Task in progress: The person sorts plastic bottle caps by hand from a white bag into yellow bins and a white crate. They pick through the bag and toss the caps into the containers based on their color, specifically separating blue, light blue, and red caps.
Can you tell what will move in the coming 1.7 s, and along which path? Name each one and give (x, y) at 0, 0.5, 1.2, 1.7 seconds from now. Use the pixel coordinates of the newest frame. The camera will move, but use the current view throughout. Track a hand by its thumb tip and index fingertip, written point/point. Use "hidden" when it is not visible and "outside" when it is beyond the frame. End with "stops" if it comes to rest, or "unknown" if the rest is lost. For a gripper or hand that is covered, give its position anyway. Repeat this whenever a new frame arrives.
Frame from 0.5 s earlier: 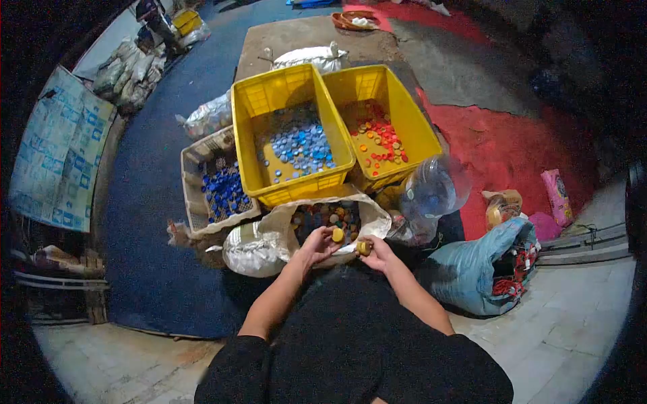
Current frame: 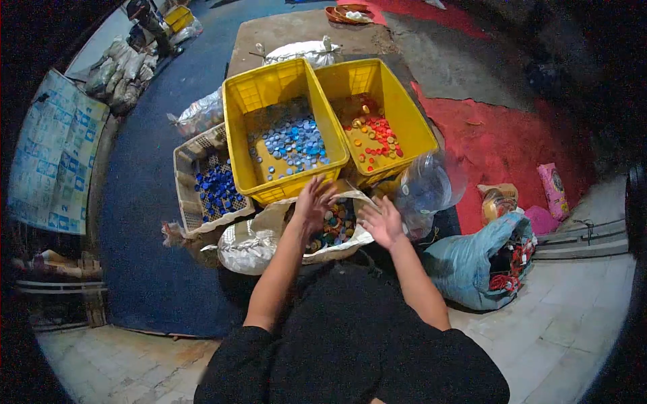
white woven bag of caps: (323, 224) (320, 225) (313, 216) (314, 219)
left hand: (312, 177)/(323, 174) (321, 270)/(314, 266) (312, 262)/(311, 252) (309, 241)/(306, 234)
right hand: (387, 197)/(373, 198) (327, 230)/(330, 226) (318, 215)/(317, 202) (315, 215)/(317, 206)

